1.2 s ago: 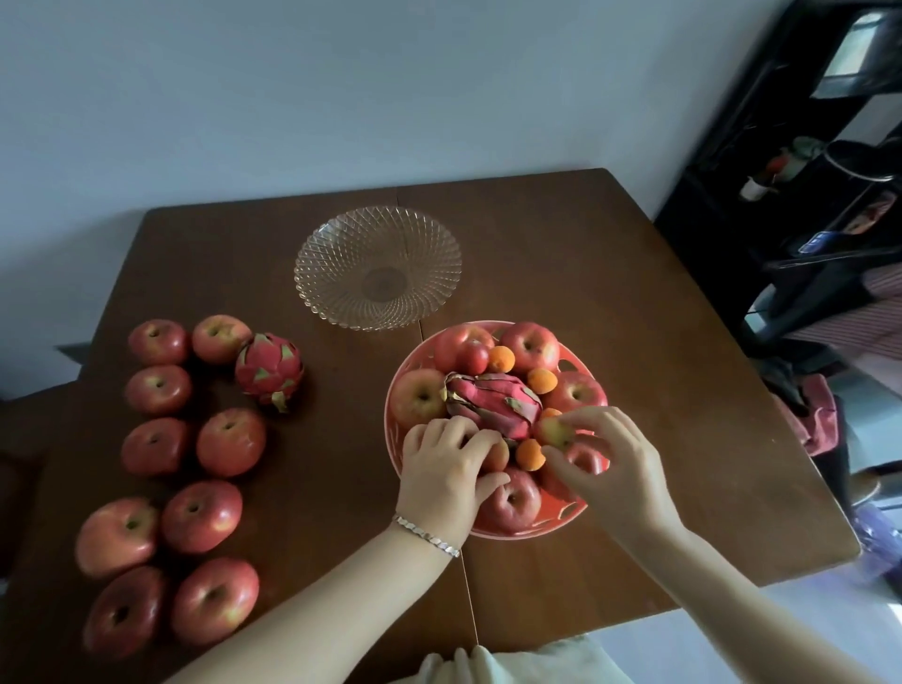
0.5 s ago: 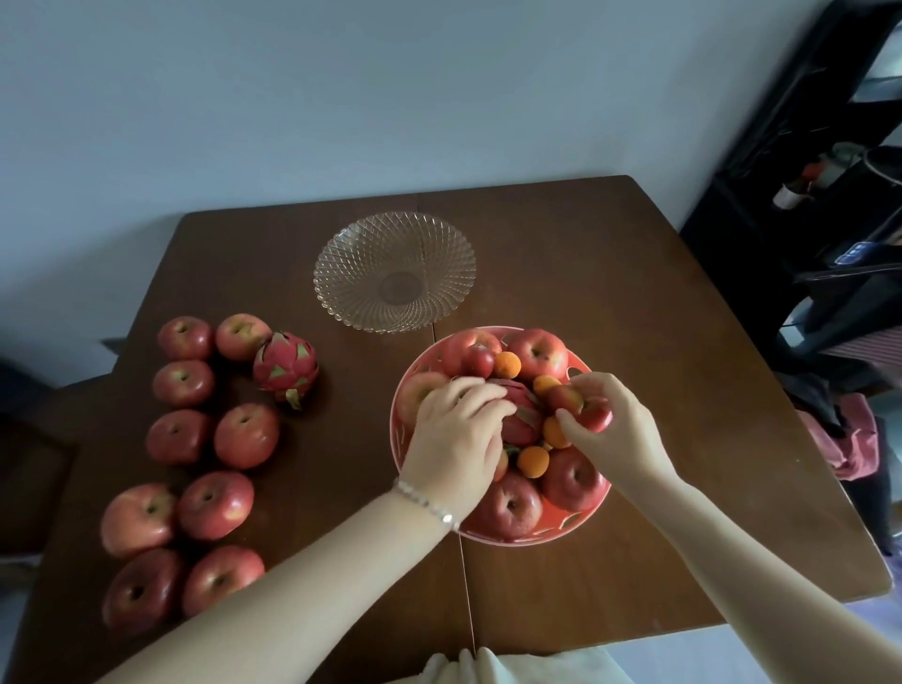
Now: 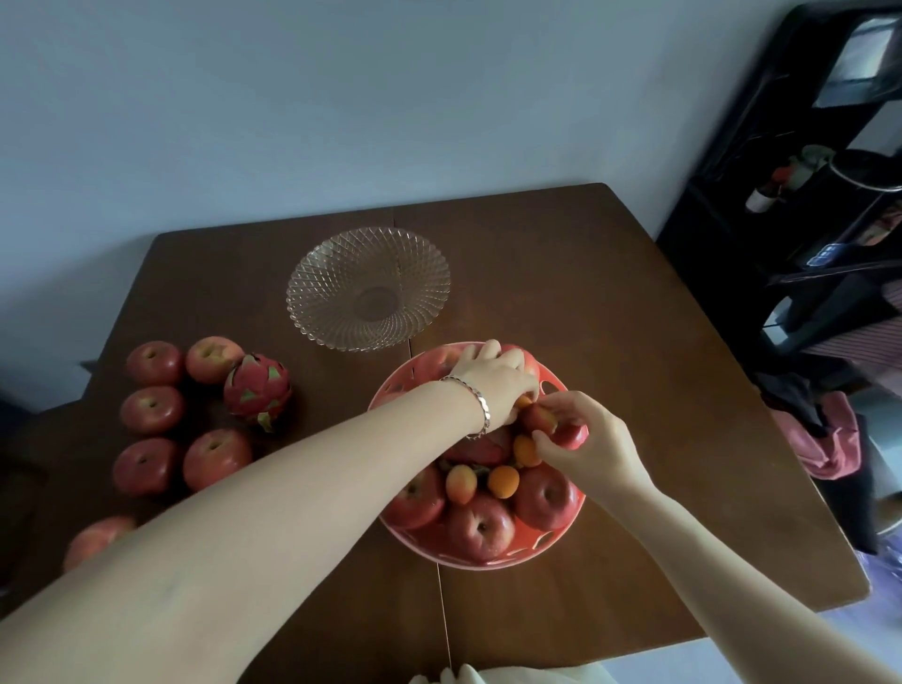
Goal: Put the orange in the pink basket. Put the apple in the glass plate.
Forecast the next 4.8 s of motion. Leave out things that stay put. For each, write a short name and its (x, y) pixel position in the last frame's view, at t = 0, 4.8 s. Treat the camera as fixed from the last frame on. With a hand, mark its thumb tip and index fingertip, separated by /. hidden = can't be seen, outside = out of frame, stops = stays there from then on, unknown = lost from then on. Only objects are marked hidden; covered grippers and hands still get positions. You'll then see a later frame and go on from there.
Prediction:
clear glass plate: (368, 289) (432, 489)
small red-green nectarine: (538, 419) (576, 211)
small orange: (524, 399) (558, 202)
left hand: (518, 401)/(535, 393) (329, 535)/(335, 537)
right hand: (535, 440)/(535, 407) (426, 429)/(417, 429)

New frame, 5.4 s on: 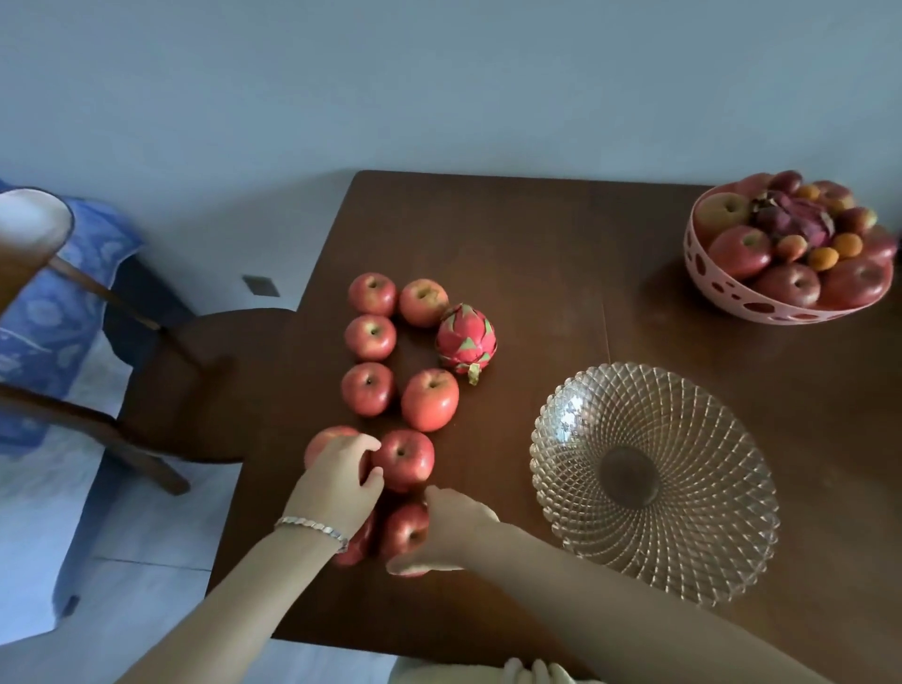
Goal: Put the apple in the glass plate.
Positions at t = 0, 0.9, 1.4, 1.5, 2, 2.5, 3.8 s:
red apple: (406, 533) (683, 446) (652, 471) (645, 473) (675, 463) (651, 463) (663, 456)
red apple: (403, 460) (521, 475) (559, 480) (564, 478) (603, 463) (686, 412) (651, 400)
left hand: (378, 463)/(378, 439) (556, 508)/(523, 431) (599, 511)/(563, 433) (605, 511)/(568, 433) (639, 500)/(602, 400) (657, 446)/(600, 416) (455, 428)/(448, 402)
right hand: (392, 567)/(426, 505) (660, 457)/(681, 414) (629, 473)/(645, 437) (631, 455)/(636, 442) (671, 420)/(678, 407) (679, 413)/(674, 400) (503, 411)/(489, 360)

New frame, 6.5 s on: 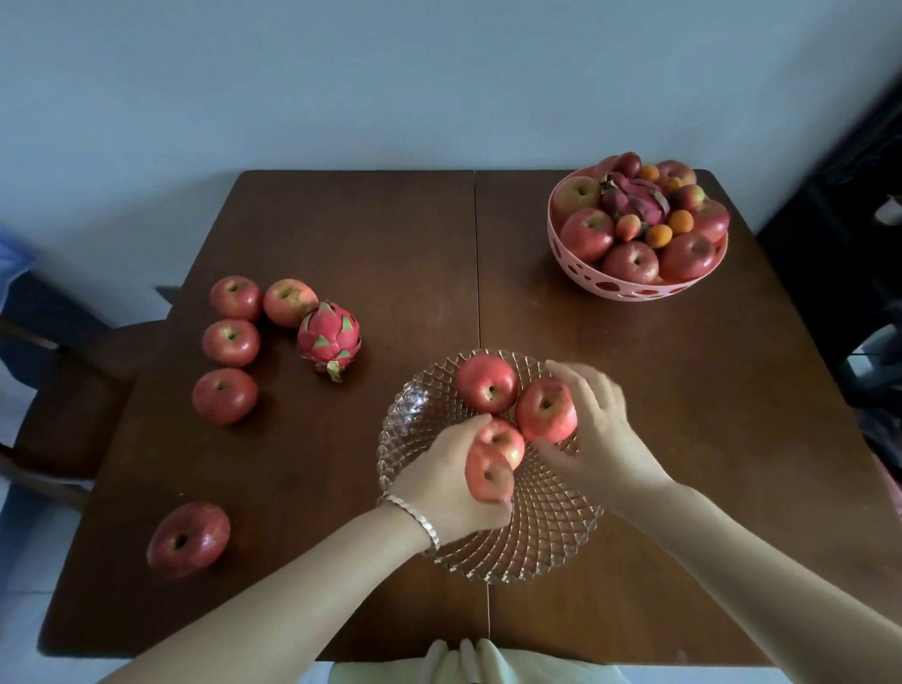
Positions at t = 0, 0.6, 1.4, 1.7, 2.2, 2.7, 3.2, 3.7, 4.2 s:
large pale red apple: (486, 474) (554, 490) (552, 475) (555, 473) stops
dark red apple: (189, 539) (189, 539) (189, 539) (189, 539) (181, 535) (124, 503) (286, 467) (423, 482) (444, 476)
red apple: (225, 395) (225, 395) (225, 395) (225, 395) (225, 395) (225, 404) (426, 482) (485, 511) (493, 513)
left hand: (520, 494)/(511, 419) (504, 462)/(508, 416) (486, 472)/(511, 436) (435, 452)/(434, 392) (229, 537)/(201, 511) (180, 505)/(159, 477) (337, 488)/(315, 433) (450, 510)/(435, 450) (458, 508)/(448, 439)
right hand: (536, 439)/(541, 363) (526, 485)/(565, 457) (534, 506)/(568, 438) (485, 468)/(501, 408) (243, 494)/(239, 450) (215, 435)/(211, 383) (408, 534)/(405, 446) (479, 578)/(480, 491) (477, 557)/(488, 501)

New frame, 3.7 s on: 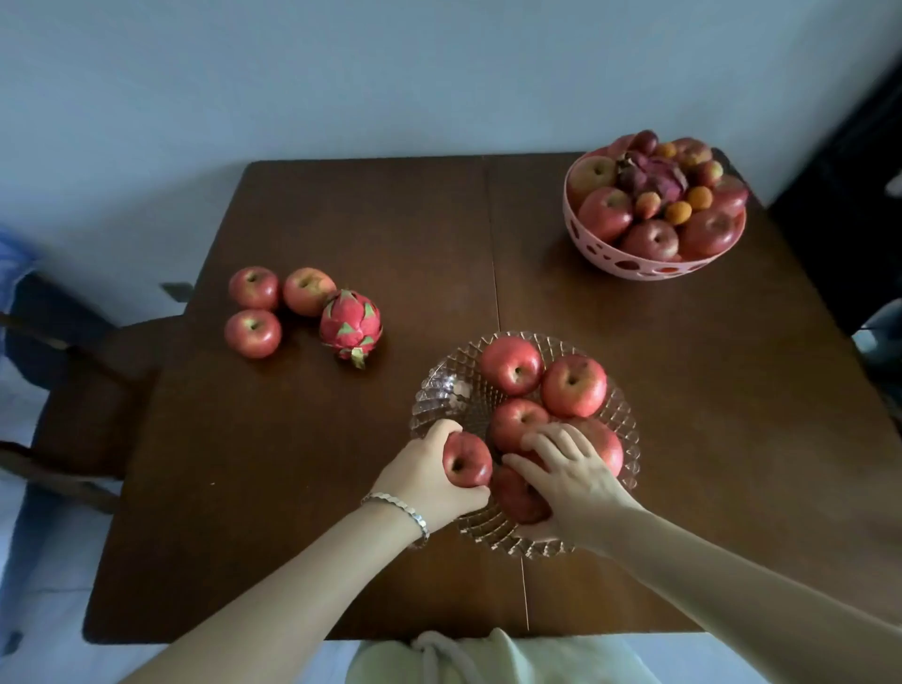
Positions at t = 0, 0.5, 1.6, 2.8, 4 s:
dark red apple: (465, 460) (480, 454) (471, 464) (479, 479) (481, 488)
red apple: (520, 489) (529, 490) (545, 500) stops
red apple: (252, 333) (252, 333) (260, 327) (468, 411) (457, 407)
left hand: (490, 487)/(471, 430) (494, 486)/(480, 420) (295, 345)/(245, 303) (475, 413)/(475, 375) (381, 341)/(387, 326)
right hand: (518, 554)/(513, 470) (518, 532)/(522, 479) (458, 484)/(439, 432) (473, 498)/(461, 440) (413, 382)/(413, 363)

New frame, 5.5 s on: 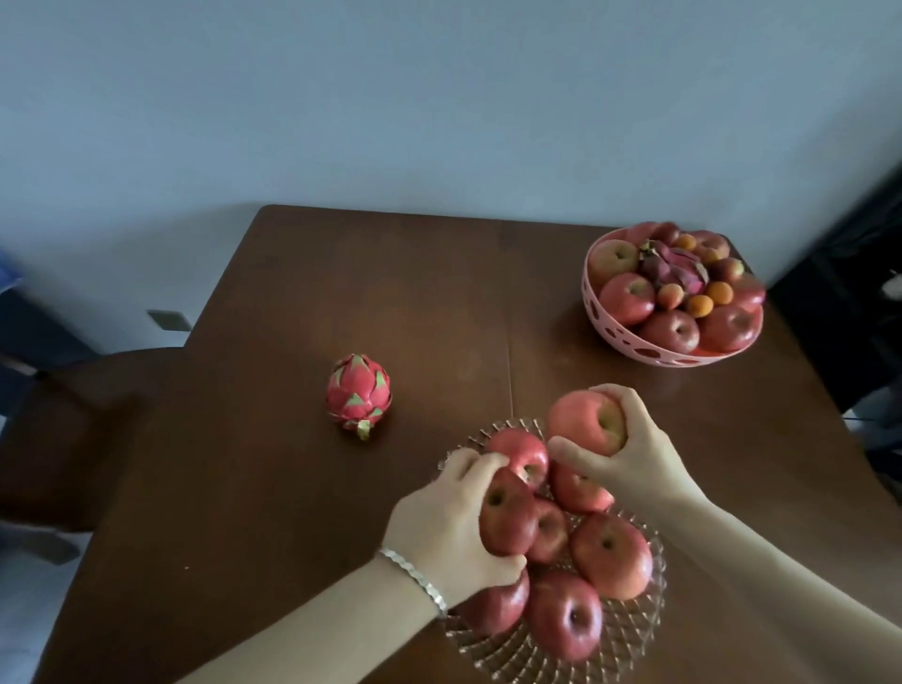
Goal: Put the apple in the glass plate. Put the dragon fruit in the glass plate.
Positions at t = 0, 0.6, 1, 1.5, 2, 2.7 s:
red apple: (506, 512) (558, 542) (550, 542) (547, 539) (547, 539) (568, 544)
red-yellow apple: (586, 426) (572, 466) (575, 465) (571, 468) (571, 468) (578, 469)
pink dragon fruit with green scales: (358, 394) (358, 394) (358, 394) (367, 384) (462, 362) (653, 559)
left hand: (527, 552)/(514, 449) (585, 555)/(551, 478) (546, 516)/(520, 487) (408, 403)/(350, 344) (499, 386)/(458, 312) (585, 571)/(589, 473)
right hand: (545, 445)/(580, 392) (546, 442)/(535, 426) (554, 429)/(543, 413) (518, 396)/(507, 382) (512, 372)/(528, 337) (660, 513)/(661, 517)

